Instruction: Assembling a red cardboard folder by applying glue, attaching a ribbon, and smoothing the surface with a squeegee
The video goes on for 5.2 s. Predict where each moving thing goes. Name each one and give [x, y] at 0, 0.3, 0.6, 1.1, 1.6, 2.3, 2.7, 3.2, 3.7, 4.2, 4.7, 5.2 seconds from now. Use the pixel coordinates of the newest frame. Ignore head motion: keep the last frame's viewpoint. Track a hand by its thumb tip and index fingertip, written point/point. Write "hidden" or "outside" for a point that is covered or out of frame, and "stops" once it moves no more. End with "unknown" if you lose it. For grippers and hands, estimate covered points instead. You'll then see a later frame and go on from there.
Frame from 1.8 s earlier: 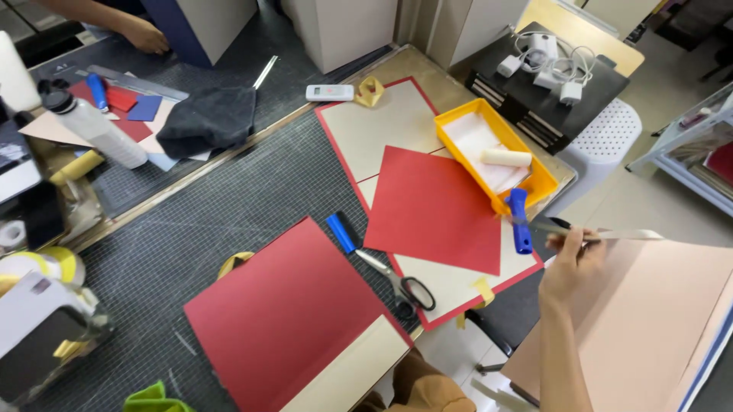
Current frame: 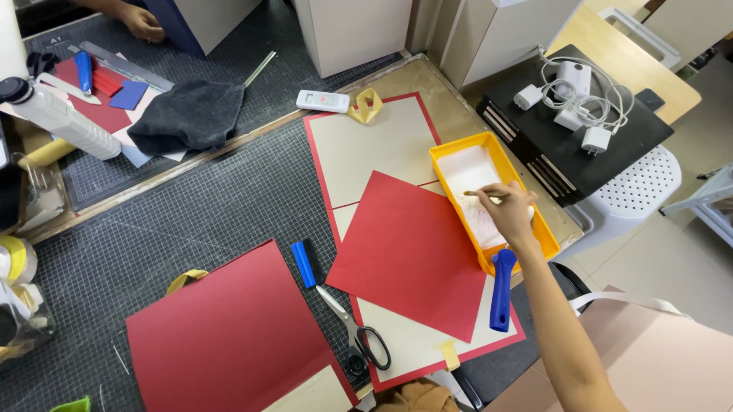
wooden glue brush: [490, 193] [511, 217] [505, 228] [516, 241] [523, 274] [403, 406] outside outside outside outside outside outside
red cardboard folder: [229, 341] [229, 341] [229, 341] [229, 341] [256, 363] [202, 376] outside outside outside outside outside outside
gold ribbon: [186, 278] [186, 278] [186, 278] [186, 278] [186, 278] [150, 289] outside outside outside outside outside outside
right hand: [474, 194]/[476, 196] [493, 218]/[497, 225] [496, 227]/[499, 233] [510, 241]/[514, 248] [510, 261]/[511, 265] [401, 397]/[395, 383] outside outside outside outside outside outside

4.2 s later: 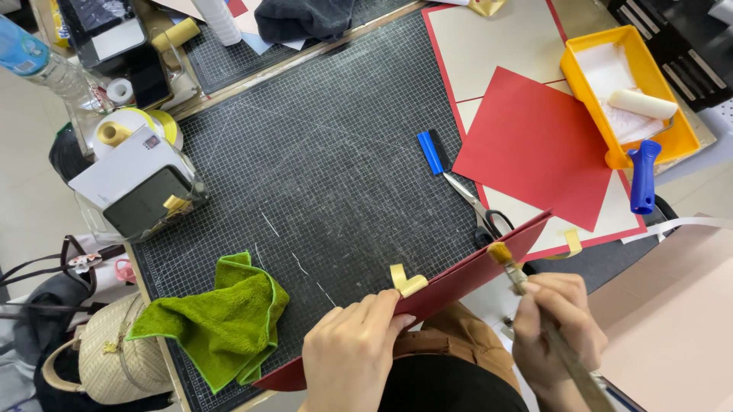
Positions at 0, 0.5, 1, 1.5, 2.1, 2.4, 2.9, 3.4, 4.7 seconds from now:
wooden glue brush: [547, 326] [571, 325] [621, 298] [652, 291] [634, 302] [646, 300] [554, 344] [518, 361] hidden
red cardboard folder: [426, 300] [429, 297] [436, 292] [439, 291] [440, 290] [441, 293] [436, 300] [431, 302] [372, 248]
gold ribbon: [404, 280] [399, 272] [402, 273] [403, 271] [404, 269] [404, 272] [405, 274] [407, 273] [344, 156]
left hand: [404, 306]/[393, 309] [405, 303]/[389, 301] [407, 302]/[391, 297] [408, 302]/[393, 296] [412, 302]/[395, 296] [411, 303]/[395, 297] [414, 304]/[401, 301] [420, 301]/[402, 299] [336, 193]/[318, 159]
right hand: [525, 298]/[533, 295] [546, 275]/[550, 278] [584, 252]/[583, 252] [608, 243]/[605, 237] [593, 249]/[588, 248] [599, 248]/[595, 246] [517, 296]/[516, 294] [490, 323]/[486, 317] [405, 245]/[405, 215]

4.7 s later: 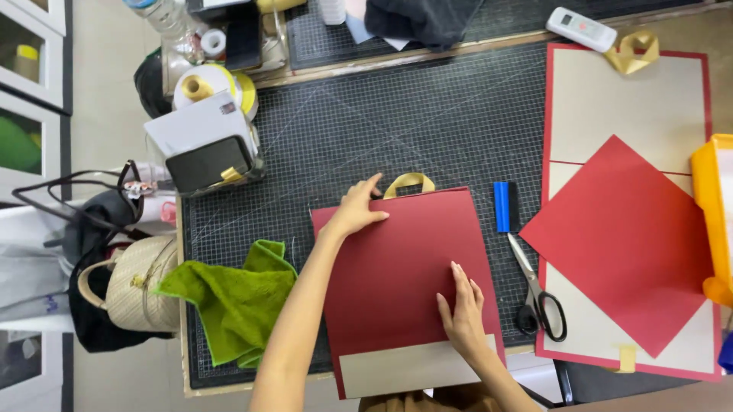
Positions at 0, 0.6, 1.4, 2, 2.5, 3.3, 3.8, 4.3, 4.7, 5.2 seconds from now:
green cloth: [235, 300] [235, 300] [246, 296] [379, 258] [380, 255] [502, 242] [487, 259] [514, 262] [496, 256] [508, 254]
gold ribbon: [409, 181] [387, 135] [380, 126] stops
left hand: [388, 216]/[382, 175] [371, 123]/[360, 101] [248, 308]/[244, 305] [359, 293]/[350, 278] [356, 264]/[344, 259] [415, 245]/[407, 222] stops
right hand: [440, 297]/[452, 269] [437, 308]/[450, 281] [456, 265]/[444, 249] [401, 257]/[363, 238] [453, 282]/[419, 249] [435, 245]/[445, 234] [527, 226]/[538, 238] [466, 240]/[467, 225] [415, 228]/[403, 213] [440, 225]/[422, 207]

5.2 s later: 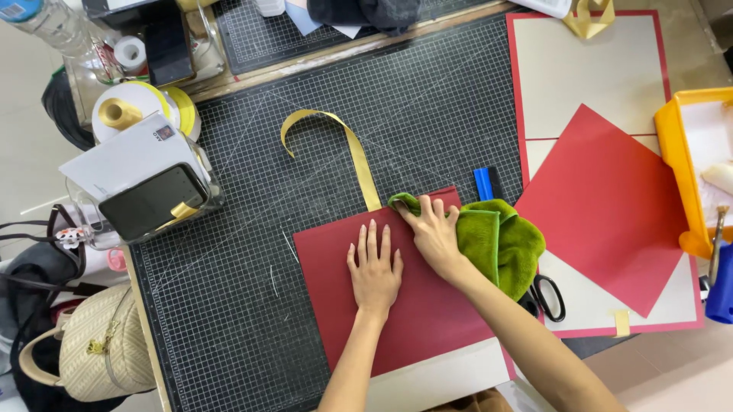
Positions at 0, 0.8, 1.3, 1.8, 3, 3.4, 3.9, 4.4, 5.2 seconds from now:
green cloth: [495, 243] [523, 237] [551, 232] hidden [446, 89] stops
blue squeegee: [486, 183] [486, 183] [486, 183] [486, 183] [418, 193] [419, 193] [415, 197] [409, 205] [458, 184]
left hand: [398, 250]/[388, 227] [398, 251]/[388, 227] [398, 251]/[388, 227] [395, 251]/[388, 226] [395, 252]/[387, 228] [395, 252]/[386, 228] [395, 254]/[386, 228] [372, 255]/[367, 230] [362, 257]/[360, 232]
right hand: [421, 223]/[399, 207] [462, 203]/[443, 189] [613, 160]/[611, 100] unknown

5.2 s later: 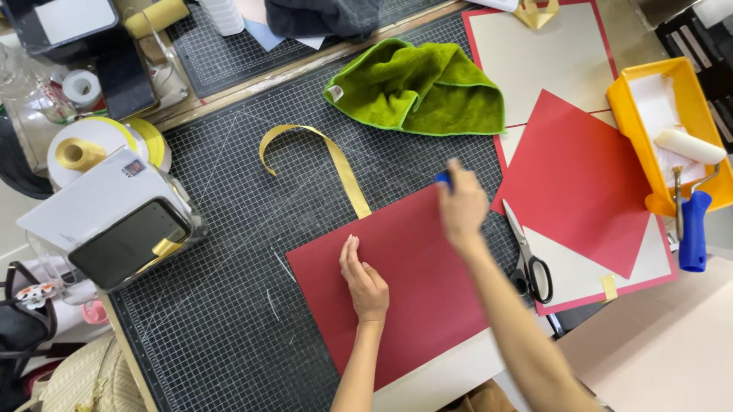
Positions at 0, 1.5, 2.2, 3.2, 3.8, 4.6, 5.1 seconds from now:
green cloth: [418, 89] [385, 122] [407, 93] stops
blue squeegee: [444, 180] [498, 194] stops
left hand: [363, 265]/[357, 240] [370, 261]/[356, 239] [369, 263]/[357, 240] [356, 285]/[312, 268] stops
right hand: [437, 188]/[444, 167] [414, 201]/[401, 200] [466, 99]/[460, 88] [363, 220]/[360, 215] [362, 225]/[362, 214] [366, 224]/[363, 212] [361, 227]/[358, 215]

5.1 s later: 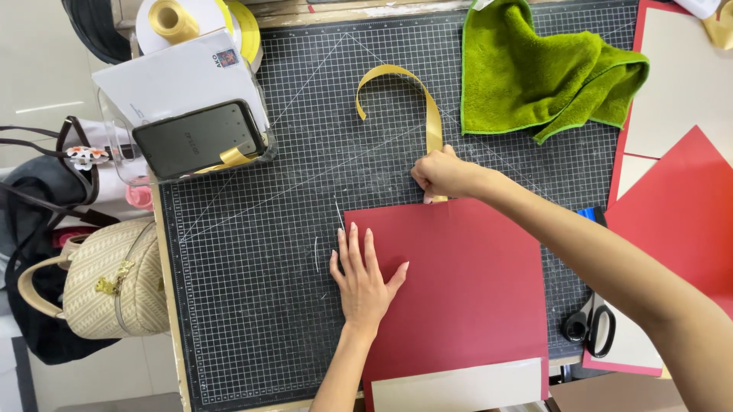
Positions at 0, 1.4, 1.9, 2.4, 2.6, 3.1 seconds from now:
right hand: [427, 205]/[429, 190] [355, 211]/[360, 201] [406, 205]/[409, 194] [445, 198]/[451, 191] [430, 202]/[436, 194] [349, 212]/[354, 204]

